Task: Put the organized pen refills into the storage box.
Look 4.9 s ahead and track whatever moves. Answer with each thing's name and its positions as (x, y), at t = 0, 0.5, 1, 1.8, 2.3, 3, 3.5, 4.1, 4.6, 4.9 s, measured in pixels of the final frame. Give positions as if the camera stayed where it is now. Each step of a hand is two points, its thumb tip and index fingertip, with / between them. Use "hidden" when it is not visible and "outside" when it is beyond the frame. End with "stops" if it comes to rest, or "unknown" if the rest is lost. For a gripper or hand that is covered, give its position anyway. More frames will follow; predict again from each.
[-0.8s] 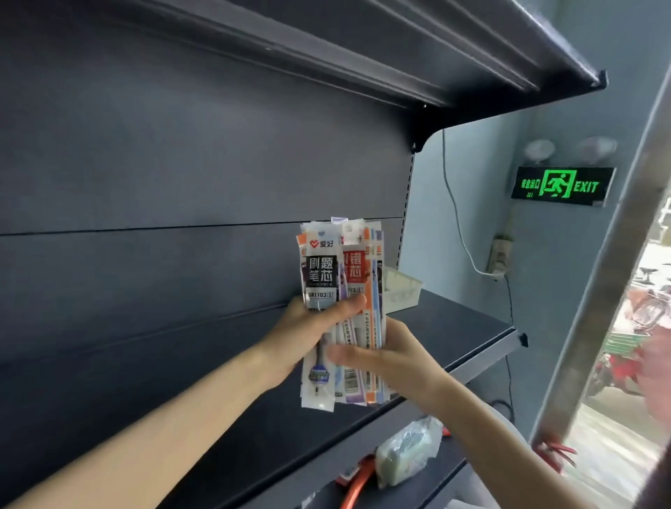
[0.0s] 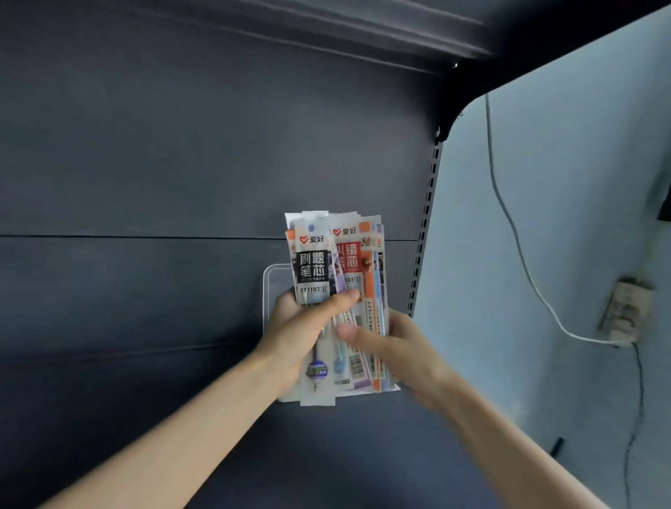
bunch of black-and-purple pen refill packs: (315, 310) (348, 290) (349, 285) (277, 327) (282, 334) (307, 308) (335, 286) (356, 317) (353, 329) (345, 328)
bunch of red-and-orange pen refill packs: (360, 302) (360, 287) (362, 284) (337, 307) (326, 339) (340, 334) stops
left hand: (356, 295)/(353, 282) (337, 289)/(331, 280) (331, 286)/(324, 275) (280, 321)/(279, 316) (286, 332)/(284, 324) (300, 299)/(302, 289) (330, 273)/(331, 275) (312, 308)/(290, 310) (321, 322)/(323, 305) (322, 316)/(316, 313)
right hand: (341, 329)/(335, 321) (342, 304)/(331, 300) (346, 299)/(336, 293) (340, 337)/(339, 317) (331, 355)/(322, 320) (314, 329)/(304, 316) (343, 329)/(328, 308) (367, 342)/(349, 325) (347, 335)/(331, 310) (352, 332)/(331, 327)

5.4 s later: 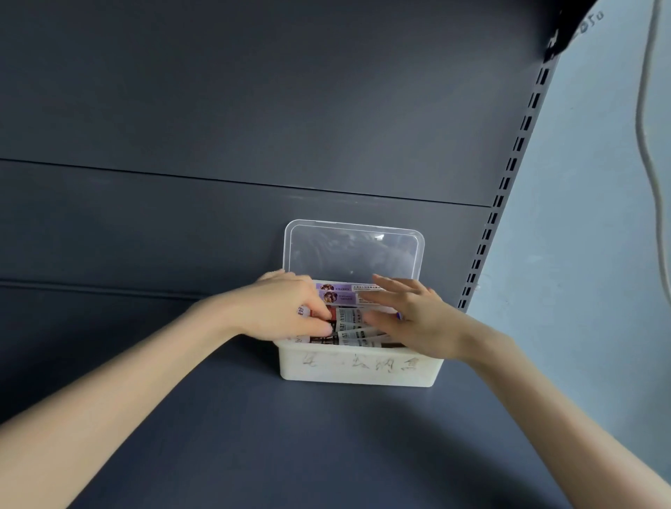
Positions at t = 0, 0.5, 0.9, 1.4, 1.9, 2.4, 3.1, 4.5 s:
clear plastic lid: (353, 256) (353, 256) (353, 256) (353, 256) (360, 251) (359, 314) (350, 301) (347, 303)
white plastic storage box: (359, 346) (359, 346) (359, 346) (359, 346) (359, 346) (359, 346) (348, 333) (347, 334)
left hand: (333, 318)/(331, 320) (341, 308)/(339, 320) (334, 291)/(316, 318) (315, 272)/(310, 278) (291, 215)/(300, 242) (313, 291)/(309, 283) (323, 292)/(310, 273) (327, 293)/(307, 266)
right hand: (364, 310)/(351, 295) (360, 321)/(349, 309) (364, 318)/(358, 310) (378, 292)/(380, 270) (408, 243)/(423, 245) (411, 300)/(422, 287) (391, 303)/(399, 283) (370, 301)/(378, 288)

